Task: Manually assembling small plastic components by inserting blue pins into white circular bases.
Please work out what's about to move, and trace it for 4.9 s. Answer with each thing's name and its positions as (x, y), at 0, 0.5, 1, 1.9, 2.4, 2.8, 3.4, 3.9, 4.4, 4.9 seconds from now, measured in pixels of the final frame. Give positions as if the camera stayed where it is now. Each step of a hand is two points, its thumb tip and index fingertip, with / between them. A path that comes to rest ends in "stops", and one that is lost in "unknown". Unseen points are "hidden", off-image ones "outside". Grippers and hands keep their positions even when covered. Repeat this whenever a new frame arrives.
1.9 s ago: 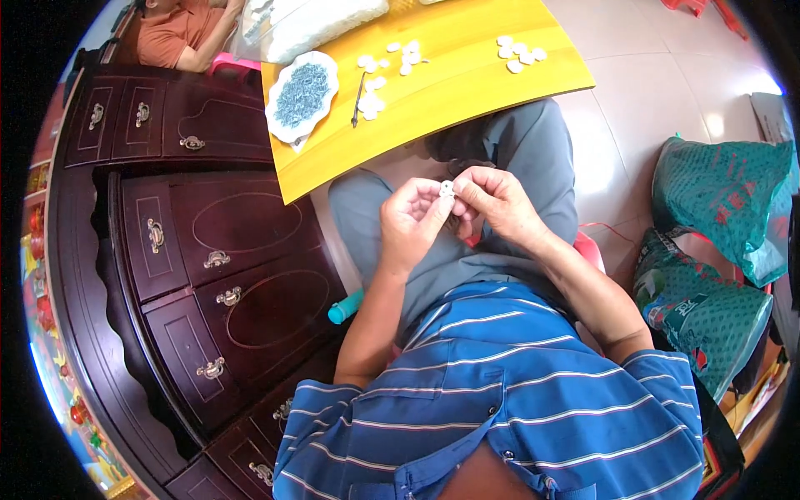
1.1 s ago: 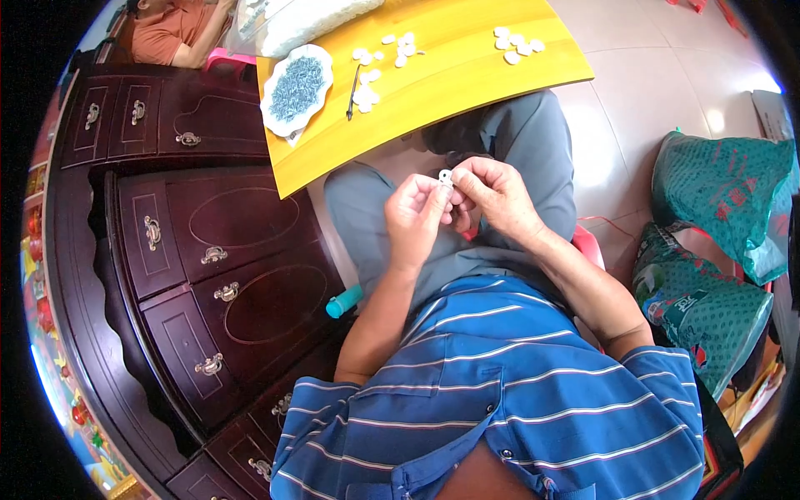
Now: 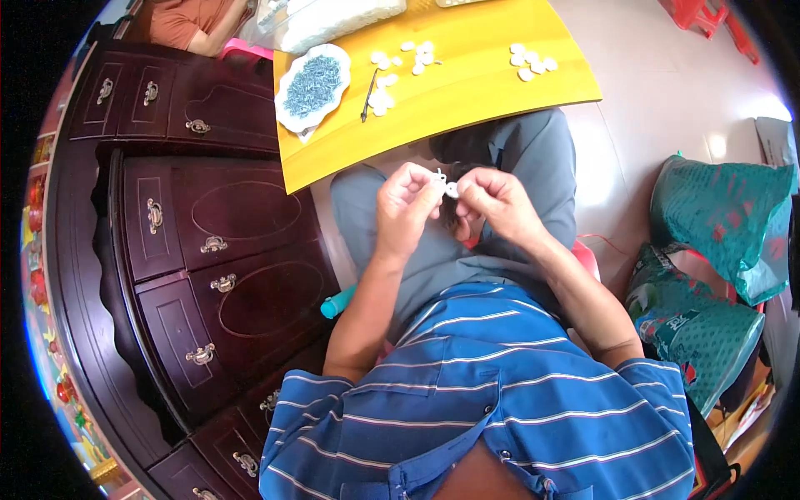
small white plastic body with eyelet: (440, 179) (449, 170) (437, 199) (445, 191) (344, 136) (353, 138) (348, 139) (373, 134) (370, 133) (368, 130)
small blue-grey pin: (439, 171) (447, 164) (440, 190) (449, 185) hidden hidden hidden hidden hidden hidden
left hand: (441, 184)/(437, 187) (449, 175)/(445, 178) (432, 196)/(433, 202) (440, 190)/(441, 197) (340, 140)/(347, 143) (346, 142)/(352, 145) (341, 143)/(347, 143) (368, 139)/(370, 144) (368, 136)/(368, 144) (361, 135)/(366, 137)
right hand: (463, 186)/(457, 198) (452, 195)/(442, 210) (464, 184)/(456, 191) (465, 186)/(457, 191) (478, 176)/(470, 186) (478, 179)/(472, 186) (474, 185)/(468, 187) (475, 182)/(466, 184) (473, 182)/(465, 183) (470, 187)/(463, 188)

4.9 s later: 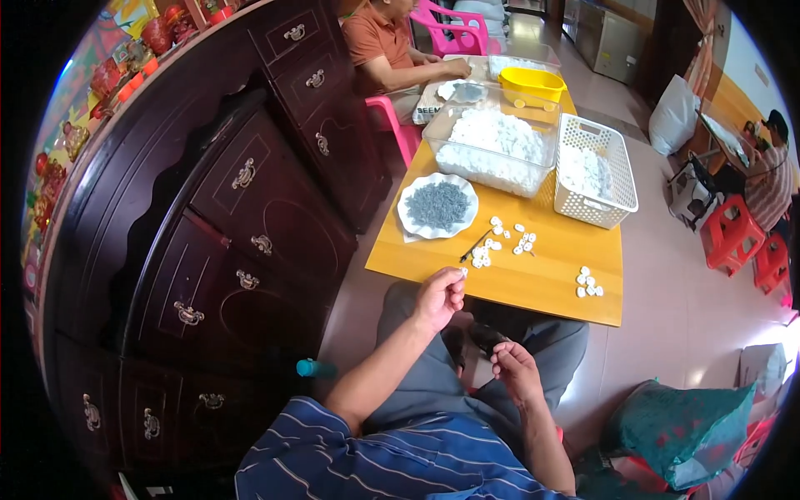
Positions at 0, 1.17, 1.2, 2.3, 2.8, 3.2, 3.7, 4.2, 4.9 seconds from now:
small white plastic body with eyelet: (464, 271) (424, 207) (424, 205) (393, 193) (430, 219) (495, 312) (508, 338) (500, 346) (487, 360)
small blue-grey pin: hidden hidden hidden hidden hidden (498, 307) (511, 333) (500, 341) hidden
left hand: (457, 272)/(458, 275) (420, 209)/(420, 212) (419, 207)/(419, 211) (395, 195)/(393, 200) (424, 220)/(422, 225) (491, 313)/(490, 319) (504, 340)/(501, 345) (492, 340)/(496, 334) (488, 353)/(486, 355)
right hand: (503, 351)/(497, 349) (498, 353)/(491, 354) (498, 353)/(491, 354) (497, 351)/(491, 352) (498, 353)/(490, 357) (506, 342)/(501, 344) (517, 345)/(511, 347) (510, 345)/(501, 352) (496, 357)/(490, 363)

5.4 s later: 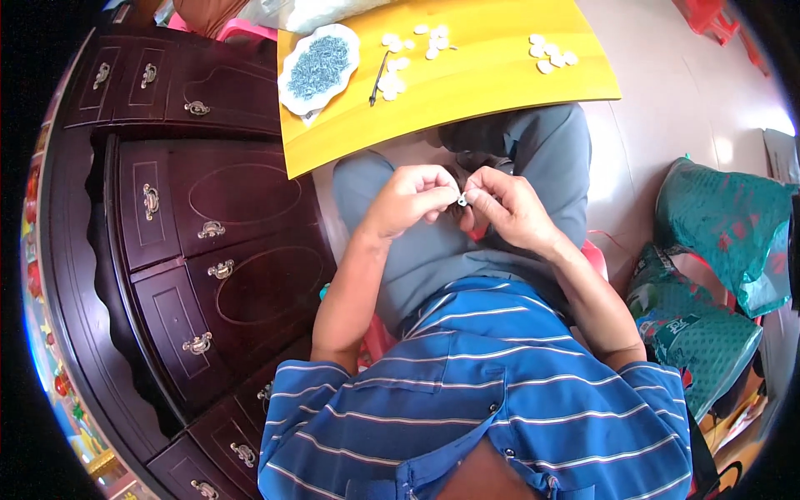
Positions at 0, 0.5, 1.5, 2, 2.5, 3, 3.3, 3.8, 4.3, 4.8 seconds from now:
small blue-grey pin: hidden hidden (459, 182) (439, 169) (418, 155) (395, 141) (471, 179) hidden hidden hidden
left hand: (454, 198)/(456, 202) (456, 189)/(457, 190) (457, 187)/(462, 184) (466, 188)/(467, 193) (340, 145)/(349, 160) (386, 147)/(391, 144) (468, 184)/(471, 178) (465, 189)/(465, 188) (466, 200)/(462, 200) (466, 196)/(463, 196)
right hand: (470, 194)/(475, 201) (471, 190)/(473, 197) (474, 181)/(478, 185) (479, 188)/(481, 192) (481, 181)/(484, 188) (482, 177)/(480, 189) (479, 181)/(475, 193) (474, 197)/(475, 206) (471, 205)/(477, 212) (476, 201)/(482, 203)

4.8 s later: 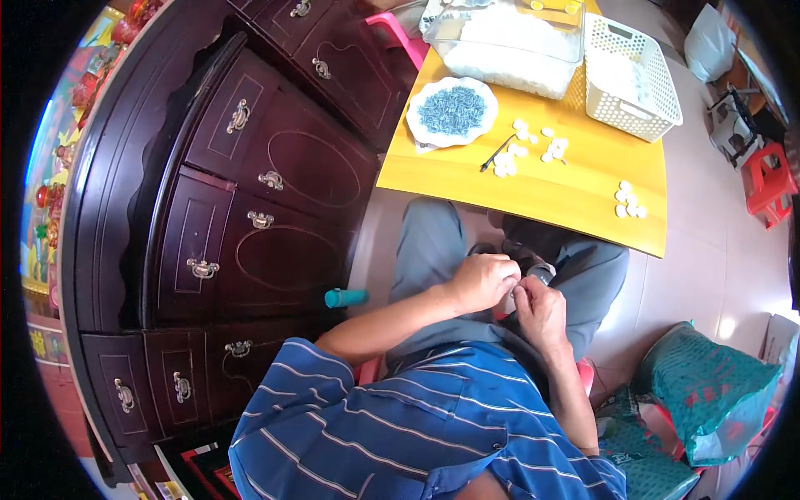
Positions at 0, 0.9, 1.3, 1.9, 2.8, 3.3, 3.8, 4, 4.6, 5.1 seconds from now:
small white plastic body with eyelet: hidden hidden hidden hidden (557, 228) (555, 200) stops
left hand: (514, 281)/(511, 280) (444, 128)/(446, 122) (476, 160)/(479, 154) (561, 163)/(562, 157) (501, 230)/(499, 229) (508, 231)/(506, 230) (513, 244)/(513, 240) (514, 246)/(516, 243) (516, 240)/(514, 238) (512, 229)/(513, 234)
right hand: (520, 289)/(522, 293) (524, 287)/(526, 291) (523, 287)/(524, 293) (520, 288)/(521, 292) (566, 226)/(569, 232) (558, 207)/(565, 214) (521, 243)/(518, 255) (525, 245)/(522, 257) (526, 242)/(522, 248) (522, 237)/(522, 239)

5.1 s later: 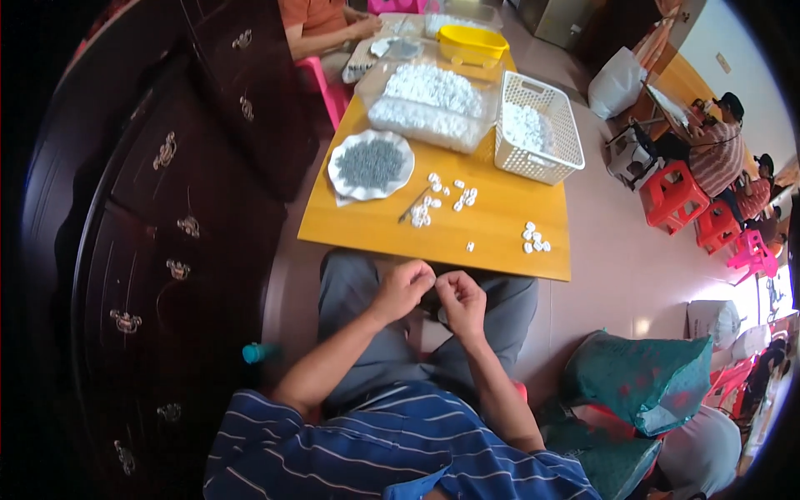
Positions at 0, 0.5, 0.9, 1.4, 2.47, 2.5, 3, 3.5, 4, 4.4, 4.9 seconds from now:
small white plastic body with eyelet: (470, 246) (470, 246) (470, 246) (470, 246) (470, 246) (470, 246) (471, 272) (472, 302) stops
white circular plastic disc: hidden hidden hidden (478, 296) hidden hidden hidden (492, 239) stops
left hand: (430, 276)/(431, 280) (419, 273)/(421, 279) (426, 283)/(427, 287) (454, 296)/(453, 297) (431, 303)/(432, 305) (432, 303)/(433, 306) (431, 303)/(432, 305) (453, 295)/(452, 296) (458, 302)/(457, 303) stops
right hand: (439, 282)/(439, 284) (464, 227)/(468, 229) (488, 222)/(487, 218) (482, 296)/(483, 283) (484, 240)/(485, 233) (482, 242)/(483, 235) (469, 248)/(476, 243) (472, 303)/(474, 297) stops

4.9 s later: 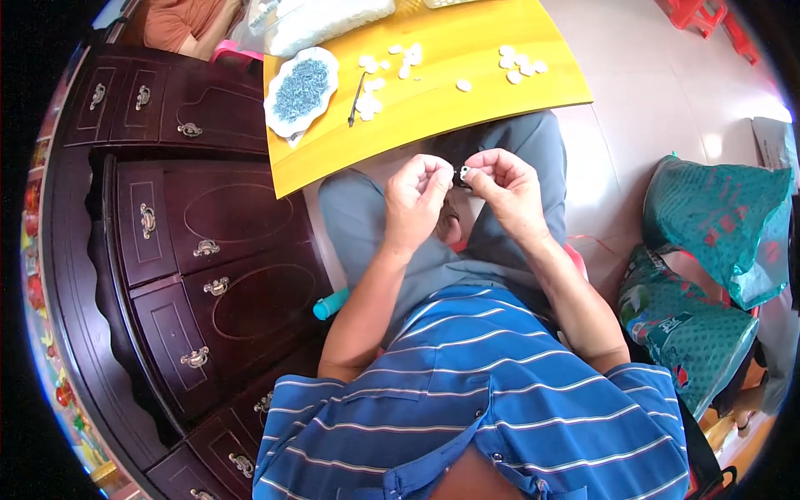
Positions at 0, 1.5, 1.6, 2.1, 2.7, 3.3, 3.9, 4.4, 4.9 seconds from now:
small white plastic body with eyelet: (464, 172) (462, 175) (463, 172) (491, 155) (488, 152) (495, 150) (473, 169) (458, 184) (456, 188)
white circular plastic disc: (462, 85) (462, 85) (462, 85) (462, 85) (485, 140) (505, 199) (494, 220) (431, 182) (443, 182)
small blue-grey pin: hidden (457, 172) (458, 170) (482, 149) (481, 146) hidden hidden (452, 180) (452, 184)
left hand: (448, 170)/(450, 172) (449, 175)/(451, 172) (449, 173)/(451, 169) (452, 100)/(453, 78) (452, 102)/(445, 99) (503, 201)/(507, 188) (491, 227)/(493, 215) (435, 191)/(432, 175) (444, 192)/(444, 174)
right hand: (469, 175)/(467, 168) (467, 176)/(465, 170) (468, 174)/(466, 168) (492, 153)/(488, 144) (490, 151)/(487, 143) (498, 156)/(492, 149) (476, 176)/(471, 175) (463, 182)/(458, 182) (463, 183)/(458, 182)

